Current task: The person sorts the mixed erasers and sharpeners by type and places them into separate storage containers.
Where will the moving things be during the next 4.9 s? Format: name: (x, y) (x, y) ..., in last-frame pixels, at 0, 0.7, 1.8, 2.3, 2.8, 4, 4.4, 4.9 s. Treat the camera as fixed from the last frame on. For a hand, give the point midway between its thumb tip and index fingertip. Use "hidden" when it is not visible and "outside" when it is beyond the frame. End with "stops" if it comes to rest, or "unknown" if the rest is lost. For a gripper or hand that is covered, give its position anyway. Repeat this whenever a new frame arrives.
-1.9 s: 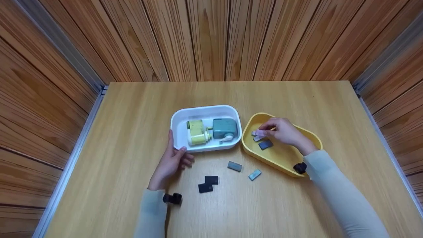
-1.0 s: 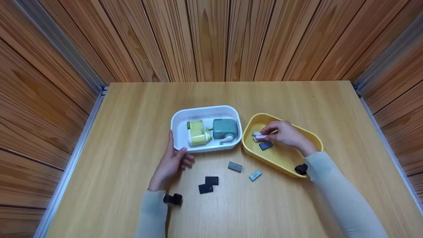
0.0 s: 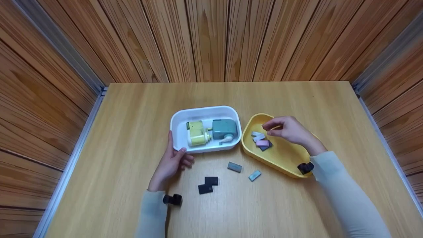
right hand: (269, 131) (271, 134) (261, 163) (256, 175) (253, 179) (254, 183) stops

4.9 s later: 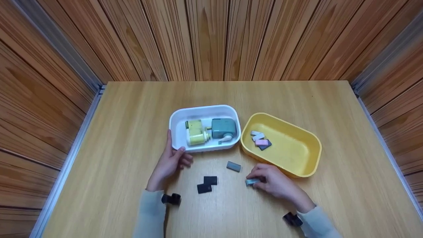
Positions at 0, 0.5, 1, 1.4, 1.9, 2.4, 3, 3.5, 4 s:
light blue eraser: (252, 181) (252, 180) (256, 178) (259, 174) (262, 168) (267, 160) (271, 153) (270, 148) (271, 142)
right hand: (253, 183) (253, 182) (256, 179) (260, 175) (262, 171) (269, 163) (272, 156) (272, 151) (273, 144)

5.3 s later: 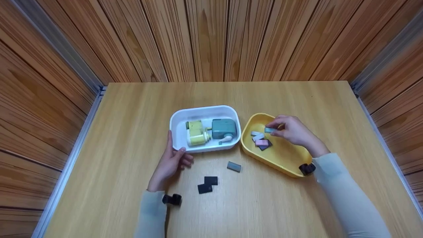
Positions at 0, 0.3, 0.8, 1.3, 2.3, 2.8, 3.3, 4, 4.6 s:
light blue eraser: (270, 130) (269, 128) (267, 129) (263, 135) stops
right hand: (271, 132) (269, 129) (268, 131) (265, 136) (267, 133) (268, 132) (270, 132) (266, 142) (254, 155)

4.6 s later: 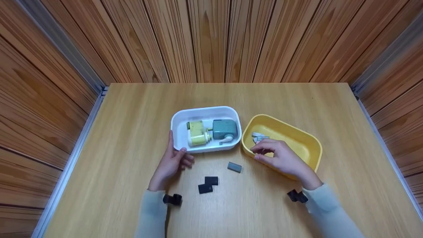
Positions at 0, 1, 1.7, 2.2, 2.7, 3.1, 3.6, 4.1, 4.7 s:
right hand: (255, 155) (242, 167) (238, 171) stops

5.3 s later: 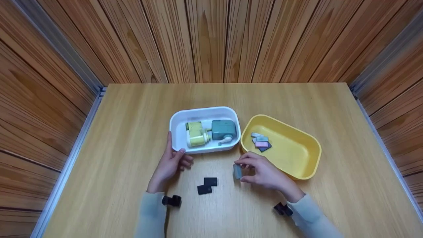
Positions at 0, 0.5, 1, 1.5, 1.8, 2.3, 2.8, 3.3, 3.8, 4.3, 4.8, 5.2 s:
grey eraser: (237, 171) (241, 167) (248, 162) (254, 156) (258, 152) (265, 143) (266, 139) (264, 135) (262, 133) (265, 136) stops
right hand: (240, 172) (244, 169) (249, 163) (256, 157) (260, 153) (267, 145) (268, 140) (268, 136) (266, 133) (268, 136) (268, 136) (269, 133)

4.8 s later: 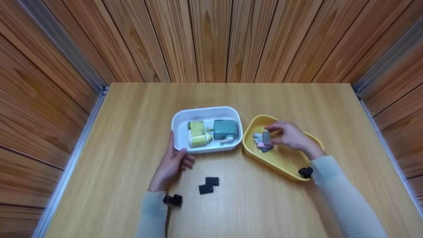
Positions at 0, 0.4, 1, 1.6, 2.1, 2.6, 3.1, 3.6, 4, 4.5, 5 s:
right hand: (270, 136) (271, 133) (271, 132) (256, 148) (238, 168) (224, 179) (217, 180) stops

